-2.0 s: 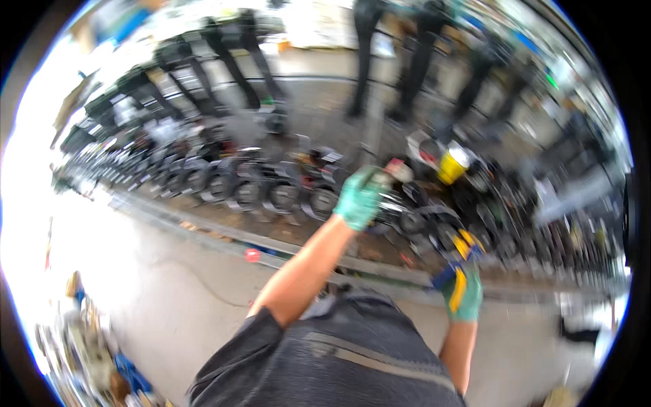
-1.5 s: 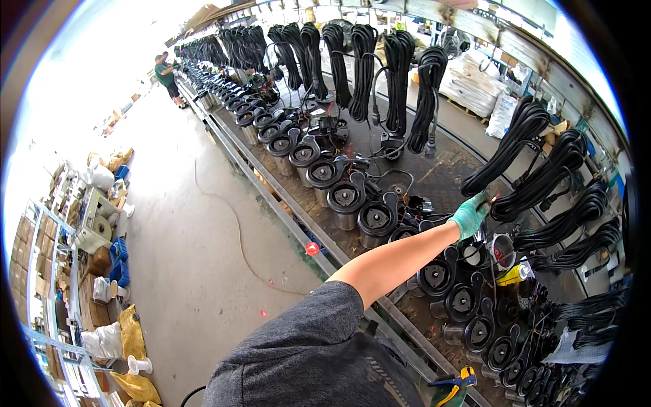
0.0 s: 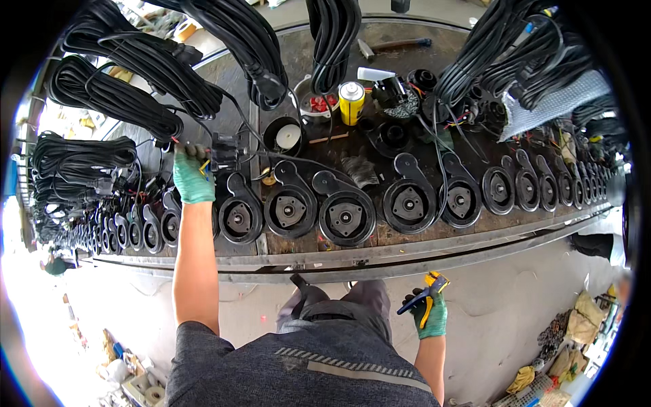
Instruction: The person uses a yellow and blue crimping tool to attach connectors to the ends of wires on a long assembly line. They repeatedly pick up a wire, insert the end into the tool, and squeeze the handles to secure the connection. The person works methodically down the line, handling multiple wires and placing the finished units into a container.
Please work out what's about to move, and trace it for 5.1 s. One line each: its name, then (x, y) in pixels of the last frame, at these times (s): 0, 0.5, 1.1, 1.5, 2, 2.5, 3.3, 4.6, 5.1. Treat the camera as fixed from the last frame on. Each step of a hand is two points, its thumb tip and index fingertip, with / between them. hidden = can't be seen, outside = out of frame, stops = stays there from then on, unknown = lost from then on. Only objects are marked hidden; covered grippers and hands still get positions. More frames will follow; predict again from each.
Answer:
yellow and blue wire tool: (428, 293) (429, 283) (442, 317) (457, 310) (489, 297) (458, 219) (433, 206) (456, 254) (455, 259)
black pump cap with colored wires: (226, 153) (251, 154) hidden hidden hidden (251, 178) (251, 178) hidden hidden
black pump cap with colored wires: (390, 93) (390, 93) (390, 93) (392, 91) (393, 93) (403, 222) (405, 222) (413, 226) (418, 231)
left hand: (177, 143)/(187, 153) (216, 145)/(225, 146) (278, 156)/(289, 137) (388, 85)/(380, 66) (388, 107)/(383, 97) (389, 251)/(402, 241) (400, 219)/(401, 205) (416, 225)/(417, 212) (423, 234)/(425, 220)
right hand: (434, 289)/(429, 283) (431, 278)/(427, 273) (444, 313)/(443, 308) (460, 308)/(458, 302) (492, 296)/(490, 289) (430, 242)/(456, 208) (410, 224)/(428, 197) (455, 261)/(453, 225) (456, 271)/(446, 238)

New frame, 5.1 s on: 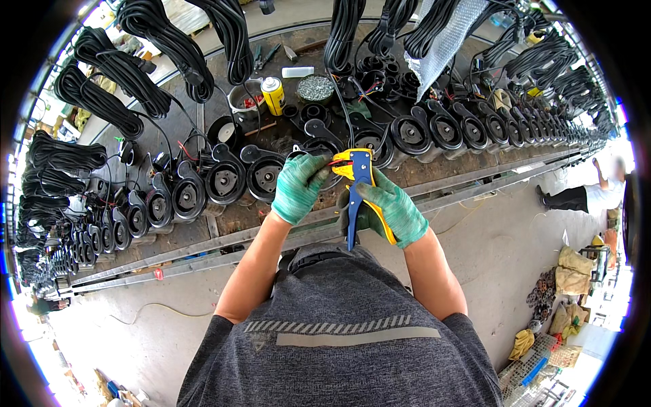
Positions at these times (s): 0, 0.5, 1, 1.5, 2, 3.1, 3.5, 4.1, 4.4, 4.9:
yellow and blue wire tool: (360, 181) (362, 181) (402, 174) (432, 206) (451, 217) (394, 187) (395, 192) (445, 172) (453, 165) (452, 170)
black pump cap with colored wires: (321, 166) (323, 165) (322, 164) (299, 110) hidden (297, 129) (297, 129) hidden hidden hidden
black pump cap with colored wires: (346, 89) (346, 89) (346, 89) (346, 89) (348, 84) (383, 151) (376, 154) (396, 156) (405, 160) (405, 162)
left hand: (329, 170)/(328, 158) (330, 175)/(329, 163) (311, 139)/(310, 134) (293, 99)/(293, 99) (350, 79)/(347, 86) (348, 169)/(351, 159) (373, 130)/(375, 128) (398, 141)/(394, 134) (411, 155)/(414, 142) (411, 164)/(418, 147)
right hand: (360, 188)/(350, 168) (359, 186)/(353, 165) (405, 175)/(396, 158) (436, 203)/(429, 197) (453, 215)/(448, 209) (381, 203)/(378, 183) (383, 213)/(382, 183) (438, 177)/(427, 169) (455, 176)/(435, 168) (453, 179)/(437, 169)

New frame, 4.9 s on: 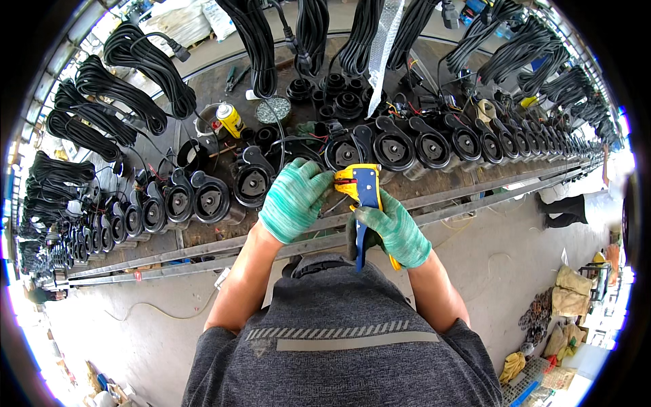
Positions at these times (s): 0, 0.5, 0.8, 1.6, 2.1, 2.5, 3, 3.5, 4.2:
yellow and blue wire tool: (365, 198) (398, 195) (421, 220) (442, 240) (430, 197) (390, 174) (409, 168) (412, 149) (397, 176)
black pump cap with colored wires: (308, 191) (302, 156) (283, 105) hidden hidden hidden hidden hidden hidden
black pump cap with colored wires: (320, 130) (320, 130) (320, 130) (326, 132) (325, 131) (343, 163) (374, 185) (386, 186) (363, 170)
left hand: (323, 192)/(330, 174) (305, 120)/(307, 113) (310, 69)/(307, 65) (325, 121)/(333, 119) (302, 128)/(300, 116) (318, 159)/(314, 147) (356, 178)/(367, 159) (376, 172)/(380, 161) (351, 149)/(353, 142)
right hand: (359, 210)/(351, 197) (396, 201)/(386, 181) (421, 220)/(415, 208) (443, 240)/(438, 233) (415, 206)/(412, 194) (370, 183)/(379, 159) (383, 180)/(386, 171) (389, 160)/(391, 148) (402, 184)/(385, 171)

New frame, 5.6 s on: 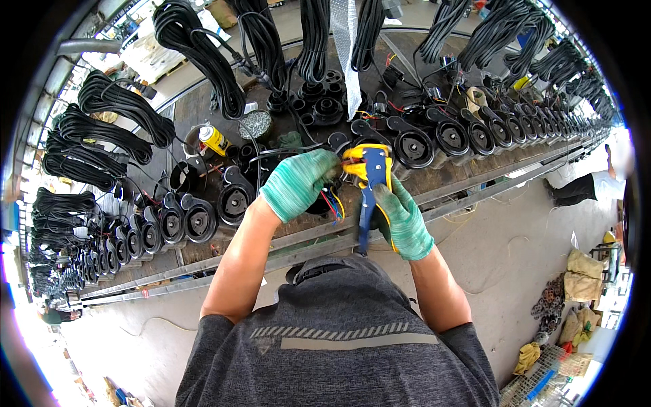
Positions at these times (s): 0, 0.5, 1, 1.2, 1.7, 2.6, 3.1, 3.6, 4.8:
yellow and blue wire tool: (373, 180) (446, 201) (447, 223) (452, 244) (446, 256) (406, 173) (397, 147) (442, 156) (425, 158)
black pump cap with colored wires: (320, 193) (270, 107) hidden hidden hidden (287, 138) stops
black pump cap with colored wires: (378, 106) (378, 106) (378, 106) (380, 111) (359, 93) (379, 148) (388, 156) (380, 162) (380, 163)
left hand: (332, 171)/(334, 161) (273, 83)/(271, 80) (335, 123)/(338, 112) (373, 120)/(383, 104) (354, 89)/(356, 90) (363, 156)/(358, 128) (392, 164)/(395, 149) (390, 156)/(390, 147) (399, 153)/(399, 145)
right hand: (380, 189)/(370, 174) (449, 202)/(438, 195) (451, 223)/(442, 222) (453, 243)/(446, 242) (443, 256)/(441, 251) (396, 189)/(396, 164) (403, 166)/(402, 144) (435, 160)/(427, 151) (425, 163)/(415, 159)

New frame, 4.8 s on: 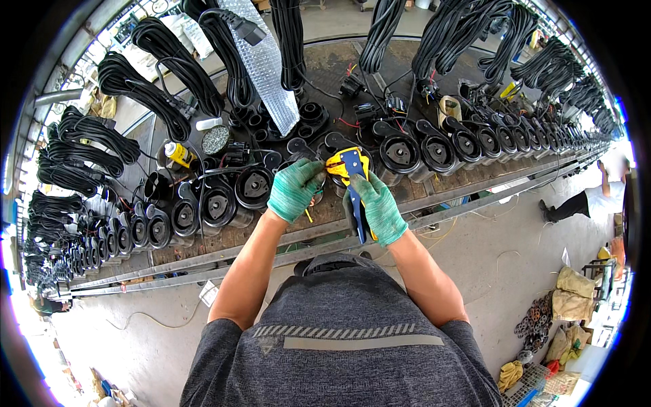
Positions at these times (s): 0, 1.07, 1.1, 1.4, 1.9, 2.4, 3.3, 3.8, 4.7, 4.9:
yellow and blue wire tool: (353, 178) (456, 254) (456, 254) (458, 261) (444, 193) (401, 158) (408, 162) (406, 164) (436, 167) (435, 168)
black pump cap with colored wires: (308, 183) hidden hidden hidden hidden (291, 139) stops
black pump cap with colored wires: (365, 112) (365, 112) (365, 112) (359, 116) (365, 148) (370, 165) (380, 162) (382, 164) (400, 167) (400, 168)
left hand: (323, 174)/(325, 165) (337, 116)/(334, 111) (343, 115)/(339, 110) (352, 108)/(350, 112) (350, 177)/(358, 168) (354, 182)/(355, 175) (360, 143)/(359, 136) (381, 145)/(382, 142) (406, 164)/(406, 155) (407, 164)/(406, 155)
right hand: (349, 184)/(344, 179) (461, 249)/(453, 248) (461, 250)/(454, 249) (462, 256)/(456, 255) (434, 206)/(431, 192) (383, 170)/(394, 151) (392, 175)/(399, 152) (392, 178)/(395, 158) (440, 171)/(424, 171) (437, 171)/(423, 170)

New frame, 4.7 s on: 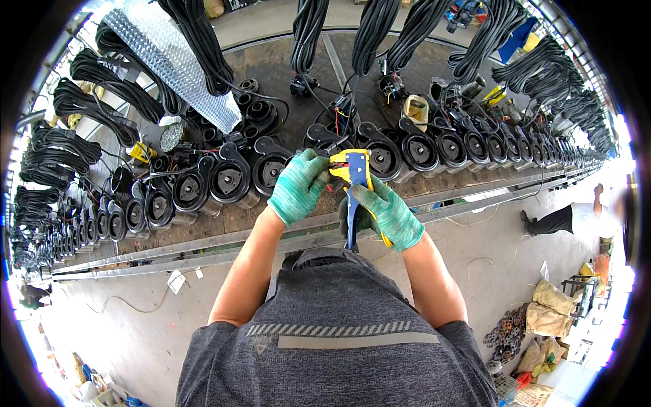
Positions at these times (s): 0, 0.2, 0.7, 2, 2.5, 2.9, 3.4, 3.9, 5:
yellow and blue wire tool: (357, 181) (357, 182) (364, 175) (429, 259) (378, 191) (329, 158) (308, 162) (311, 159) (339, 183)
black pump cap with colored wires: (331, 175) (331, 176) (330, 166) (280, 134) hidden hidden hidden hidden hidden
black pump cap with colored wires: (302, 86) (302, 86) (302, 86) (295, 91) (273, 144) (269, 163) (278, 173) (282, 176) (279, 183)
left hand: (327, 175)/(329, 164) (328, 175)/(329, 165) (325, 162)/(327, 155) (289, 93)/(284, 88) (272, 172)/(274, 157) (275, 191)/(274, 181) (283, 206)/(274, 184) (289, 187)/(298, 166) (290, 181)/(292, 168)
right hand: (356, 187)/(345, 184) (355, 186)/(345, 182) (363, 176)/(353, 164) (434, 255)/(423, 257) (362, 209)/(362, 195) (299, 177)/(316, 150) (297, 184)/(299, 148) (298, 184)/(298, 149) (334, 192)/(327, 180)

